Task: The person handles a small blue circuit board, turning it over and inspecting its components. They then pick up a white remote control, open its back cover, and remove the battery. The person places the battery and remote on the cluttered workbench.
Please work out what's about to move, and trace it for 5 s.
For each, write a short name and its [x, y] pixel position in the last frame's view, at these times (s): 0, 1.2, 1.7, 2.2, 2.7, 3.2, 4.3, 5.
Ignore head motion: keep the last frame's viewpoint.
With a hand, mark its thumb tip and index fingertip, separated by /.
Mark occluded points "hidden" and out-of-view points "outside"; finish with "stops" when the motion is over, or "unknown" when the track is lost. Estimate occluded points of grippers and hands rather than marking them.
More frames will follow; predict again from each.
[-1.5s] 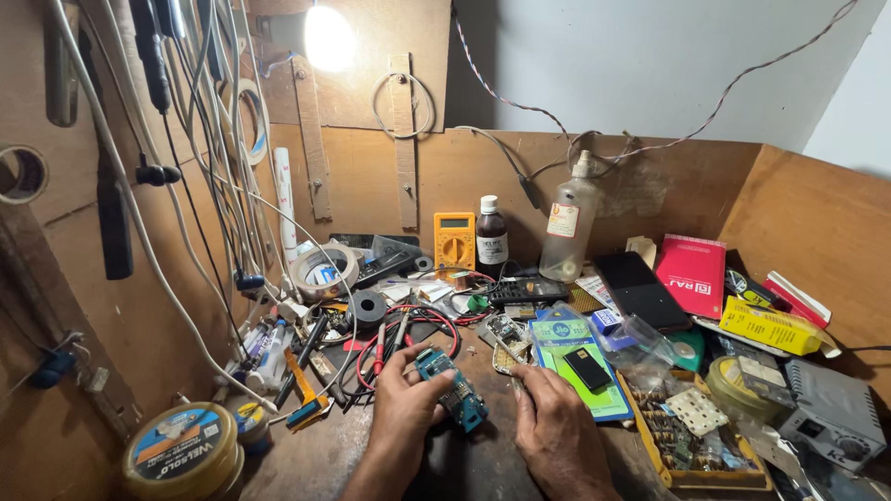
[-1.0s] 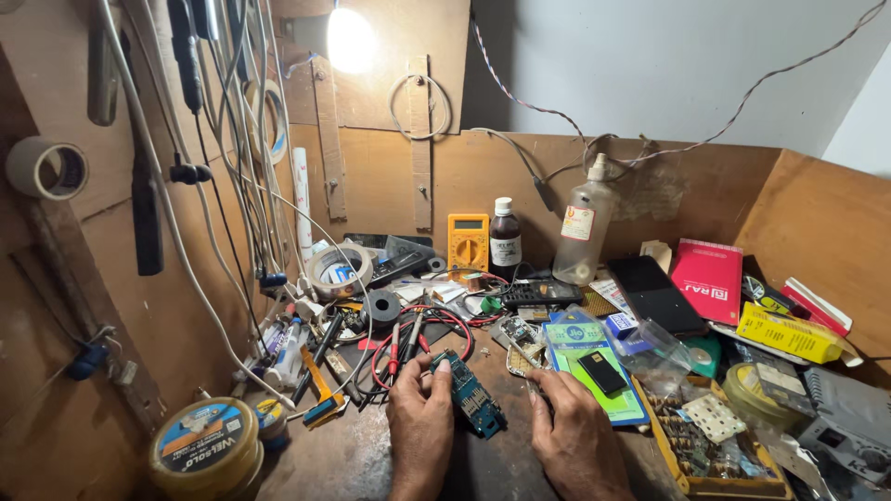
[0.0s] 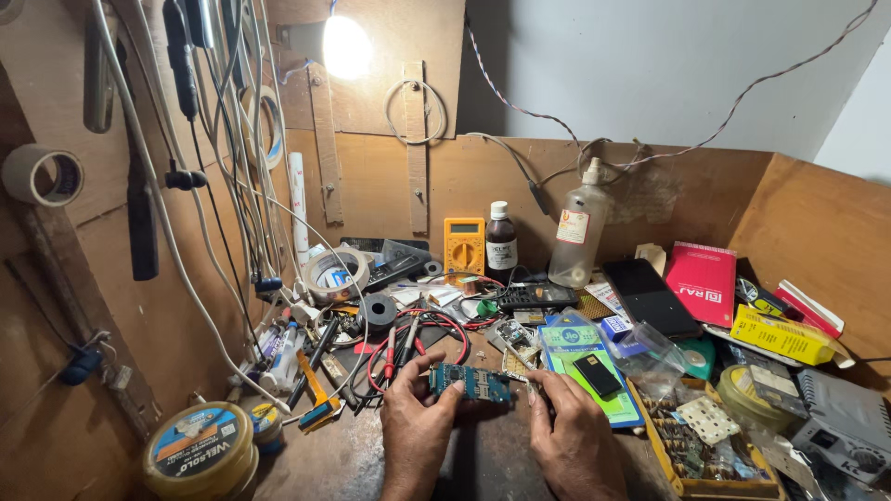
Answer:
small blue circuit board: [471, 385] [463, 384] [450, 360] [450, 361] [454, 352] [458, 367] stops
small silver metal shield cover: [533, 391] [534, 381] [530, 386] [528, 383] [503, 354] [492, 357] [478, 371] [476, 372]
left hand: [458, 386]/[443, 357] [474, 389]/[475, 389] [422, 348]/[448, 343] [433, 360]/[432, 349] [444, 356]/[444, 353] [449, 366]/[434, 335] stops
right hand: [535, 397]/[531, 371] [536, 386]/[537, 369] [534, 394]/[529, 371] [530, 389]/[532, 365] [508, 358]/[506, 343] [488, 381]/[494, 344] [478, 390]/[478, 357] [476, 390]/[479, 357]

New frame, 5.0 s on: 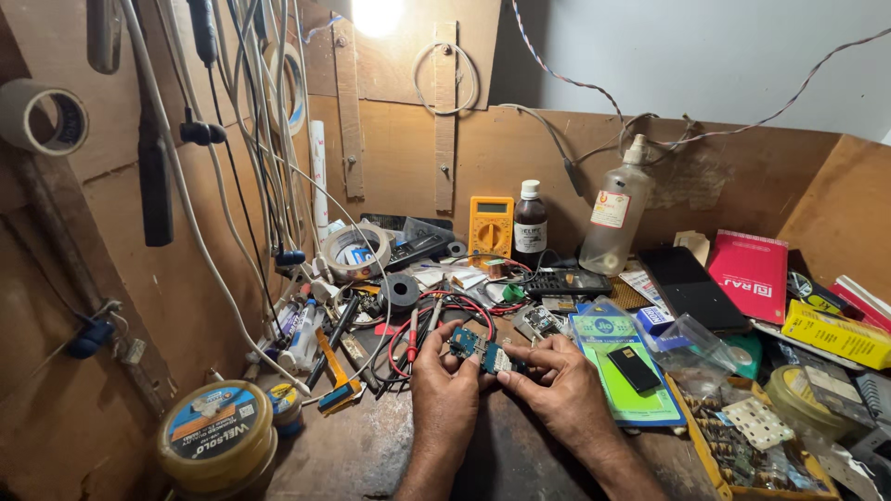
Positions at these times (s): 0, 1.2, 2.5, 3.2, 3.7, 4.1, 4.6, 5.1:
right hand: [501, 381]/[504, 346] [502, 384]/[504, 347] [499, 383]/[496, 354] [503, 381]/[494, 362] [506, 377]/[491, 349] [502, 378]/[494, 356] [510, 379]/[494, 347] [504, 381]/[483, 341]

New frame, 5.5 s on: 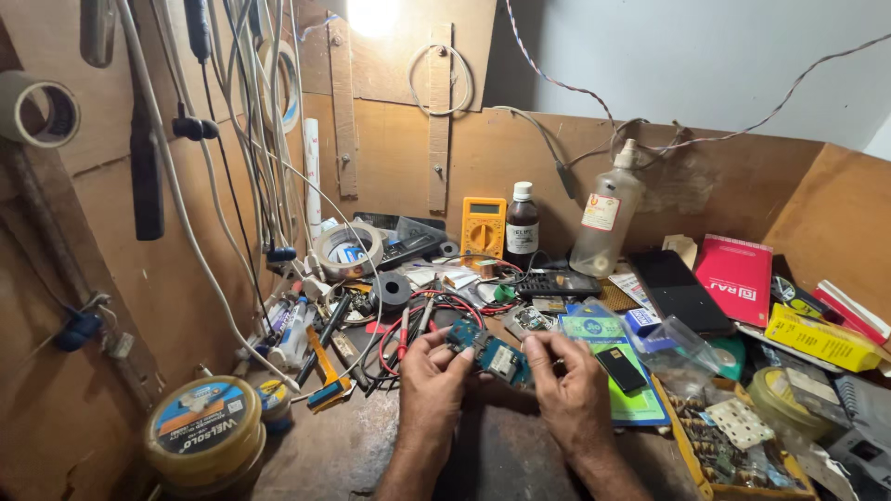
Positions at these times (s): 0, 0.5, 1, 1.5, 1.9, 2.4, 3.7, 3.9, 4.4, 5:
small blue circuit board: [487, 351] [496, 361] [500, 358] [506, 353] [506, 351] [509, 347] [487, 357] stops
left hand: [470, 347]/[458, 329] [483, 350]/[468, 314] [499, 365]/[494, 343] [489, 354]/[492, 338] [505, 368]/[504, 356] [486, 352]/[497, 367] [479, 351]/[479, 347] [481, 353]/[478, 352] stops
right hand: [530, 340]/[529, 338] [516, 362]/[511, 376] [518, 361]/[515, 373] [522, 358]/[512, 366] [522, 357]/[517, 365] [527, 353]/[518, 358] [514, 357]/[510, 349] [516, 354]/[515, 350] [513, 354]/[514, 351] [519, 348]/[523, 351]

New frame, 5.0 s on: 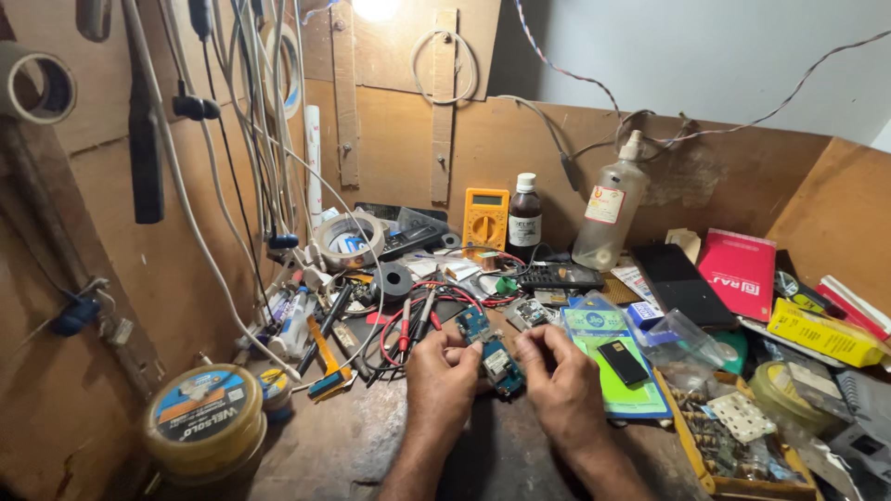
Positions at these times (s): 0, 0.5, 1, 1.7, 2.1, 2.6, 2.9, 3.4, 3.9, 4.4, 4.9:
small blue circuit board: [490, 351] [495, 342] [489, 333] [479, 335] [484, 337] [489, 338] [489, 343] [495, 354] [498, 359] [494, 356] [497, 363]
left hand: [481, 342]/[478, 346] [476, 331]/[476, 332] [477, 330]/[465, 308] [481, 335]/[483, 316] [492, 343]/[483, 312] [496, 348]/[485, 311] [488, 342]/[490, 316] [489, 335]/[502, 328] [489, 339]/[502, 332] [484, 335]/[500, 322] [486, 338]/[504, 334]
right hand: [522, 340]/[525, 343] [497, 371]/[506, 342] [490, 372]/[502, 345] [507, 354]/[509, 346] [501, 364]/[502, 355] [512, 361]/[515, 350] [515, 348]/[509, 340] [518, 352]/[508, 343] [519, 353]/[512, 347] [519, 351]/[513, 351] [517, 350]/[511, 356]

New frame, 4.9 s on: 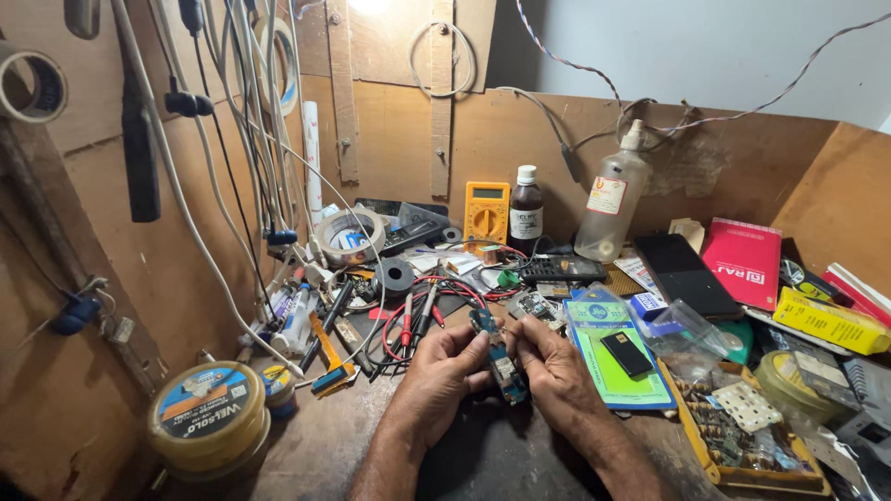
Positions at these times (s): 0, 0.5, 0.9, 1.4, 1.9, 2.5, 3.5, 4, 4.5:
small silver metal shield cover: [504, 367] [505, 359] [511, 352] [518, 343] [494, 349] [495, 356] stops
left hand: [486, 331]/[505, 327] [480, 325]/[497, 320] [485, 331]/[497, 318] [482, 328]/[498, 320] [470, 328]/[483, 319] [474, 329]/[485, 321] stops
right hand: [518, 343]/[512, 349] [523, 342]/[516, 348] [502, 354]/[513, 351] [532, 330]/[527, 334] [512, 349]/[510, 341] [507, 347]/[504, 343] stops

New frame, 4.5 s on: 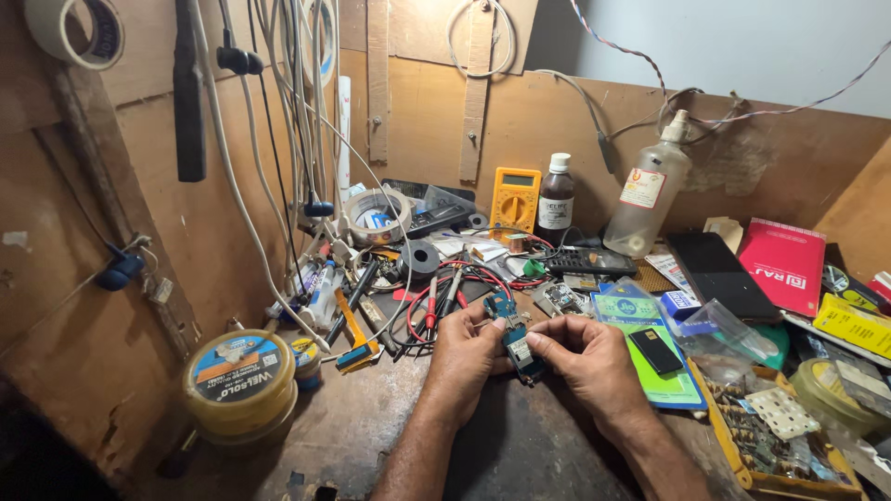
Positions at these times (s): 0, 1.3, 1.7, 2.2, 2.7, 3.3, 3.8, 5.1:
left hand: [503, 318]/[516, 314] [500, 318]/[513, 309] [501, 317]/[513, 312] [502, 317]/[515, 314] [501, 318]/[514, 315] [502, 318]/[514, 312] [512, 322]/[519, 312] [515, 341]/[513, 305]

